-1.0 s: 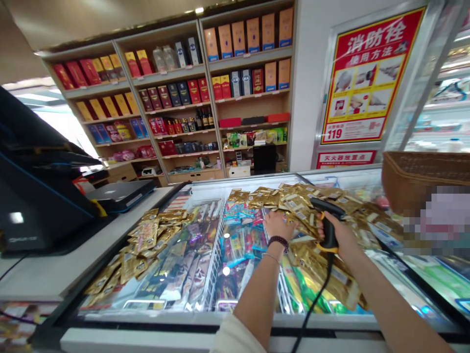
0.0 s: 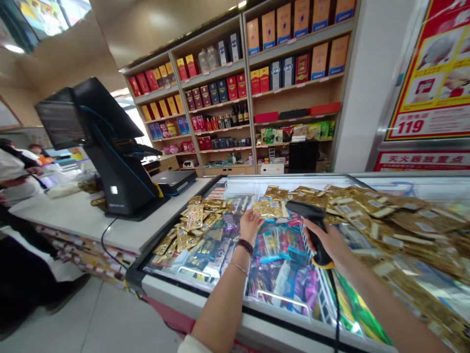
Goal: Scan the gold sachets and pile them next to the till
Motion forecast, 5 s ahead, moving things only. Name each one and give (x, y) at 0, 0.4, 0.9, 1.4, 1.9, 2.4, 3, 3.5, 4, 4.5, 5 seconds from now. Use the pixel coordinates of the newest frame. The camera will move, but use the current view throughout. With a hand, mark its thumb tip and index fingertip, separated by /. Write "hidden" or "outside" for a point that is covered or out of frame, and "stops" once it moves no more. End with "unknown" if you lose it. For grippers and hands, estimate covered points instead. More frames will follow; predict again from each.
black and yellow barcode scanner: (314, 229) (314, 234) (315, 235) (308, 232) (285, 226) (302, 222) (432, 248) (411, 241) (363, 227) (328, 228) (323, 233)
gold sachet: (269, 209) (268, 209) (270, 209) (260, 212) (194, 213) (195, 210) hidden hidden hidden hidden hidden
gold sachet: hidden hidden hidden hidden hidden hidden (337, 234) (337, 238) (298, 221) (290, 219) (275, 214)
left hand: (263, 212)/(257, 212) (262, 211)/(257, 212) (262, 212)/(258, 212) (253, 212)/(249, 213) (190, 218)/(182, 212) (199, 212)/(196, 210) (343, 240)/(328, 225) (330, 237)/(321, 231) (291, 223)/(288, 212) (279, 217)/(280, 218) (263, 210)/(264, 211)
right hand: (301, 220)/(307, 232) (300, 225)/(308, 242) (301, 225)/(309, 243) (293, 223)/(300, 230) (273, 218)/(279, 222) (290, 214)/(296, 217) (413, 231)/(411, 235) (398, 227)/(394, 232) (351, 215)/(352, 223) (315, 219)/(319, 230) (308, 228)/(320, 243)

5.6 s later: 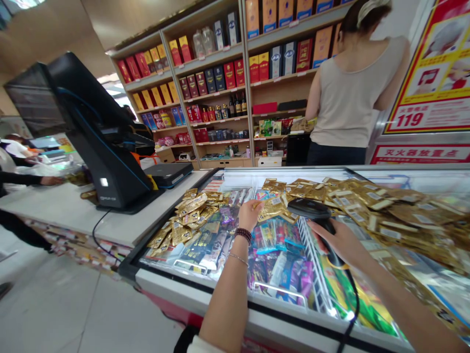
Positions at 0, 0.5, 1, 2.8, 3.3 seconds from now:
black and yellow barcode scanner: (320, 226) (297, 216) (269, 216) (349, 224) (321, 231)
gold sachet: (272, 209) (253, 206) (192, 207) hidden hidden
gold sachet: hidden hidden hidden (289, 207) (276, 205)
left hand: (260, 204)/(262, 205) (242, 206)/(244, 205) (181, 208)/(181, 202) (280, 209)/(279, 209) (266, 202)/(270, 199)
right hand: (306, 222)/(317, 237) (284, 210)/(292, 222) (255, 211)/(264, 218) (335, 213)/(337, 219) (308, 226)/(314, 236)

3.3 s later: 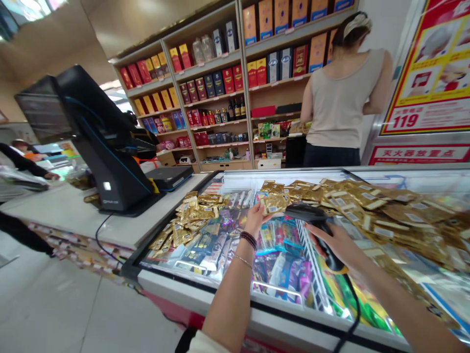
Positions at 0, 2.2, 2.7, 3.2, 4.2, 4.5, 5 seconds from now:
black and yellow barcode scanner: (316, 230) hidden (351, 211) (371, 219) (353, 222) (319, 220) (316, 223)
gold sachet: (274, 206) (183, 209) hidden hidden hidden hidden hidden
gold sachet: hidden hidden hidden (306, 195) (291, 207) (273, 208) (271, 207)
left hand: (264, 203)/(268, 200) (185, 214)/(180, 208) (270, 202)/(272, 197) (326, 209)/(321, 196) (286, 211)/(284, 208) (267, 208)/(266, 207) (267, 207)/(266, 207)

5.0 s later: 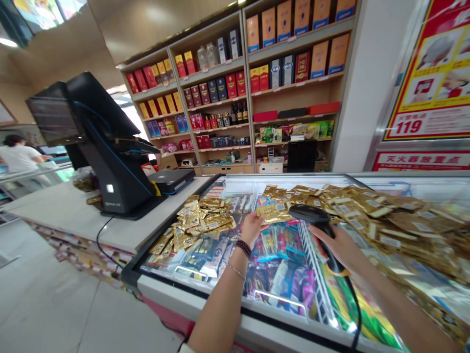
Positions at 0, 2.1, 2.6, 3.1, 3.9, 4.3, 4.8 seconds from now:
black and yellow barcode scanner: (320, 230) hidden (378, 236) (374, 232) (332, 238) (332, 238) (289, 224)
gold sachet: hidden hidden (293, 198) (288, 203) (279, 213) (279, 214) (226, 208)
left hand: (269, 213)/(269, 213) (265, 200)/(263, 195) (301, 204)/(290, 199) unknown

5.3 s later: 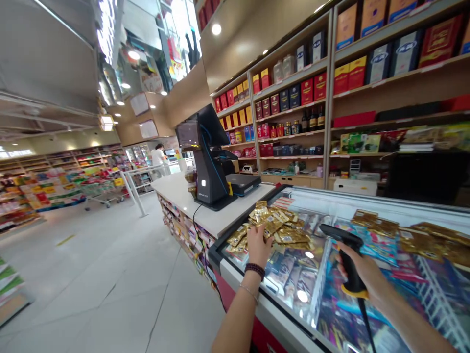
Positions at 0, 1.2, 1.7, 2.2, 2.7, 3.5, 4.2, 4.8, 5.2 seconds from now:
black and yellow barcode scanner: (347, 254) hidden outside outside outside outside hidden hidden outside
gold sachet: hidden (413, 234) (409, 236) (390, 252) (374, 247) (373, 247) (265, 218) (265, 216) hidden
left hand: (270, 237)/(266, 225) (428, 248)/(404, 238) (413, 249)/(398, 239) (387, 253)/(375, 248) (366, 241)/(361, 243) (362, 244)/(358, 244) (271, 224)/(266, 215) (272, 224)/(274, 224) (344, 233)/(346, 230)

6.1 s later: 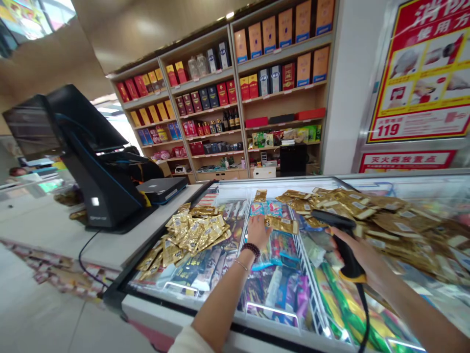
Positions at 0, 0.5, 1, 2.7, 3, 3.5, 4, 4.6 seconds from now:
black and yellow barcode scanner: (331, 238) (338, 242) (334, 246) hidden hidden (306, 229) (353, 233) (346, 234)
gold sachet: (281, 225) (286, 228) (277, 228) (244, 216) (198, 217) (198, 218) hidden hidden
gold sachet: (261, 195) (261, 195) (261, 195) (261, 195) (261, 195) (261, 195) (261, 195) (276, 214)
left hand: (270, 228)/(270, 219) (279, 226)/(273, 219) (271, 226)/(260, 219) (233, 222)/(233, 218) (194, 224)/(194, 216) (203, 221)/(200, 218) (267, 208)/(263, 200) (277, 226)/(276, 227)

